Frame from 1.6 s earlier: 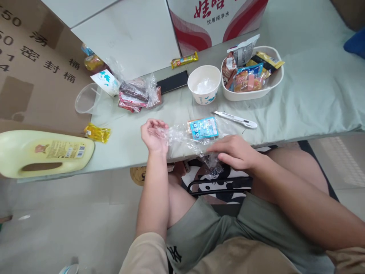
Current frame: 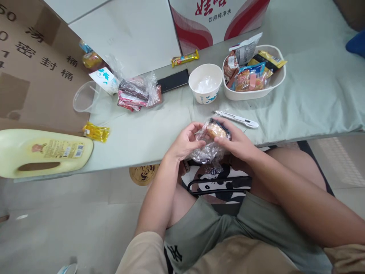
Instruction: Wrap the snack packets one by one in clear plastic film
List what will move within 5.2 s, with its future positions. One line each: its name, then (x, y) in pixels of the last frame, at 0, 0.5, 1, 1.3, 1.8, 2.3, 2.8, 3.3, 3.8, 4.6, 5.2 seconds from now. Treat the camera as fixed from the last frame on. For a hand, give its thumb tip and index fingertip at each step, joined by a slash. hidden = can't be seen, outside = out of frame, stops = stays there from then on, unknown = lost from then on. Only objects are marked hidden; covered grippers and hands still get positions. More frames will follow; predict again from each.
blue snack packet: (217, 131) (223, 124) (308, 46) (251, 77) (254, 81) stops
clear plastic film: (205, 148) (203, 145) (202, 142) (201, 142) (201, 141) (186, 141) (192, 135) (198, 136) (201, 139) (196, 139) (202, 135)
left hand: (211, 143)/(203, 128) (189, 122)/(182, 124) (184, 122)/(178, 124) (186, 123)/(180, 124) (189, 124)/(187, 122) (143, 126)/(136, 124) (183, 156)/(195, 144) (176, 150)/(174, 146) (173, 141)/(165, 135) (165, 129)/(164, 138) (171, 128)/(168, 133)
right hand: (211, 140)/(208, 120) (223, 127)/(226, 117) (293, 59)/(306, 28) (251, 83)/(252, 81) (236, 129)/(229, 116) (220, 154)/(212, 137) (222, 159)/(211, 139) (239, 133)/(231, 133) (233, 133)/(229, 140) (225, 130)/(230, 120) (234, 125)/(235, 111)

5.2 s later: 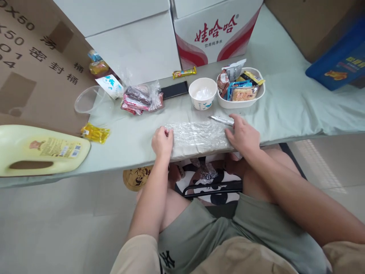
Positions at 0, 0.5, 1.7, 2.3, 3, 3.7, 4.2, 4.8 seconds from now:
clear plastic film: (199, 136) (202, 142) (198, 130) (196, 125) (199, 139) (189, 135) (198, 129) (197, 132)
left hand: (171, 130)/(168, 134) (172, 130)/(168, 125) (169, 113)/(177, 118) (185, 129)/(183, 127) (181, 126)/(186, 136) (176, 124)/(174, 117) (188, 131)/(188, 125) (190, 135)/(184, 123)
right hand: (227, 127)/(228, 116) (236, 139)/(234, 121) (199, 134)/(202, 135) (204, 128)/(199, 121) (210, 129)/(200, 126) (198, 133)/(198, 130) (204, 128)/(204, 124) (204, 129)/(210, 118)

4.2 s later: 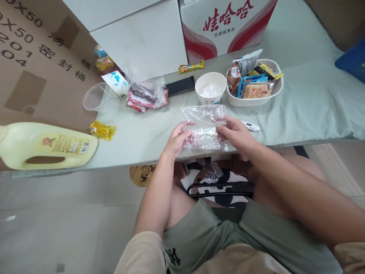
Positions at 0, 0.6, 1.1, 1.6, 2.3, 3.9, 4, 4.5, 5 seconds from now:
clear plastic film: (204, 129) (203, 133) (214, 121) (211, 123) (208, 126) hidden (211, 94) stops
brown snack packet: (161, 96) (161, 96) (161, 96) (161, 96) (161, 96) (161, 96) (161, 96) (162, 99) (202, 115)
clear plastic film: (159, 89) (159, 89) (159, 89) (159, 89) (159, 89) (159, 89) (159, 89) (161, 95) (202, 113)
white utility knife: (248, 125) (248, 125) (248, 125) (248, 125) (248, 125) (248, 125) (248, 125) (243, 124) (237, 123)
left hand: (193, 131)/(193, 124) (195, 135)/(190, 123) (209, 132)/(202, 119) (208, 122)/(208, 120) (210, 133)/(201, 122) (193, 128)/(194, 130) (193, 128)/(193, 130) (194, 135)/(198, 136) (200, 133)/(202, 121)
right hand: (211, 128)/(211, 124) (211, 130)/(218, 118) (218, 129)/(222, 129) (209, 129)/(212, 117) (214, 133)/(218, 123) (200, 76)/(208, 78) (196, 79)/(206, 81) (167, 107)/(165, 105) (204, 123)/(213, 122)

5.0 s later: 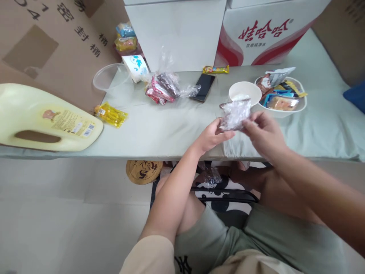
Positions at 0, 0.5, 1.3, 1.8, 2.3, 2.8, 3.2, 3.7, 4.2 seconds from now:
brown snack packet: (235, 115) (222, 126) (219, 122) (233, 130) (230, 132) (228, 132) (226, 130) (226, 121) (231, 124)
clear plastic film: (235, 113) (222, 124) (219, 121) (229, 127) (225, 129) (224, 129) (221, 127) (214, 118) (219, 118)
white utility knife: (261, 130) (259, 128) (274, 129) (309, 124) stops
left hand: (236, 132)/(233, 122) (224, 130)/(217, 113) (219, 128)/(214, 110) (223, 119)/(217, 121) (221, 117)/(218, 113) (219, 117)/(220, 116) (214, 113)/(216, 107) (199, 116)/(196, 107) (209, 111)/(207, 112)
right hand: (241, 122)/(249, 124) (265, 133)/(262, 131) (278, 136)/(269, 128) (248, 142)/(245, 126) (237, 135)/(229, 120) (240, 135)/(234, 136) (242, 127)/(235, 126) (281, 115)/(276, 107) (246, 137)/(245, 140)

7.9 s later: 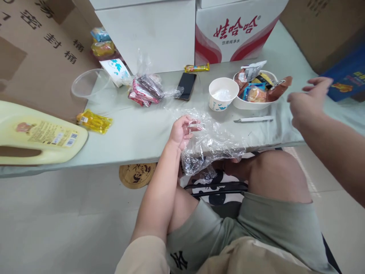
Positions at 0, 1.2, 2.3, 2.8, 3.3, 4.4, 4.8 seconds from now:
clear plastic film: (208, 141) (217, 134) (208, 136) (214, 134) (217, 136) (220, 142) (231, 160)
left hand: (189, 122)/(188, 122) (191, 113)/(188, 117) (185, 134)/(176, 117) (186, 129)/(183, 122) (181, 114)/(178, 122) (211, 136)/(210, 118) (209, 125)/(204, 111)
right hand: (254, 92)/(261, 81) (246, 117)/(250, 108) (237, 132)/(236, 117) (246, 123)/(245, 118) unknown

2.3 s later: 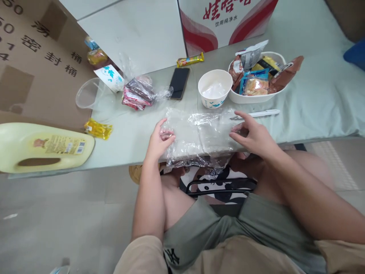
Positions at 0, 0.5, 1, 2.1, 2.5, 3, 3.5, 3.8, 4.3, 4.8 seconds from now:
clear plastic film: (200, 139) (205, 136) (209, 139) (206, 149) (218, 168) (220, 150) (228, 156) (251, 216) (261, 226) (267, 235)
left hand: (176, 137)/(167, 120) (176, 133)/(172, 126) (166, 119)/(167, 126) (193, 145)/(196, 123) (194, 131)/(193, 113) (182, 106)/(188, 108) (213, 129)/(212, 128) (248, 204)/(238, 190) (257, 235)/(252, 217) (255, 224)/(250, 226)
right hand: (232, 133)/(231, 116) (241, 122)/(241, 117) unknown

